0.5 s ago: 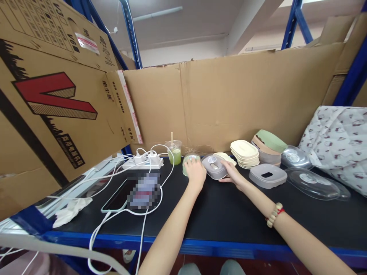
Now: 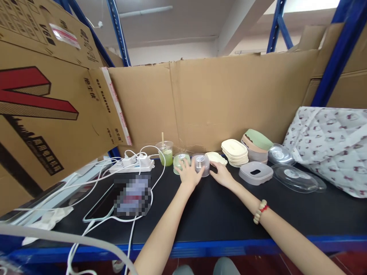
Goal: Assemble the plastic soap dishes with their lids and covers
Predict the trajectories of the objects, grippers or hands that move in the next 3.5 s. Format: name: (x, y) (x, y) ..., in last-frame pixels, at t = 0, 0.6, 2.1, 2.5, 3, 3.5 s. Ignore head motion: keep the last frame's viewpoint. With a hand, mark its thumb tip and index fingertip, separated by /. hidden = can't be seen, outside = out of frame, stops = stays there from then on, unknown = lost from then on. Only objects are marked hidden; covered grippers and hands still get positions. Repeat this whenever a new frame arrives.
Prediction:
green slotted soap dish: (257, 138) (257, 138) (193, 154) (199, 155) (197, 153) (203, 157)
cream soap dish lid: (234, 147) (234, 147) (233, 146) (232, 148) (213, 155) hidden
left hand: (202, 168)/(194, 160) (207, 169)/(205, 158) (186, 155)/(189, 154) (191, 154)/(197, 154) (190, 153)/(198, 152) (198, 153)/(199, 152)
right hand: (209, 171)/(206, 164) (257, 148)/(262, 138) (223, 155)/(222, 147) (237, 156)/(228, 154) (208, 164)/(204, 170) (205, 162)/(207, 155)

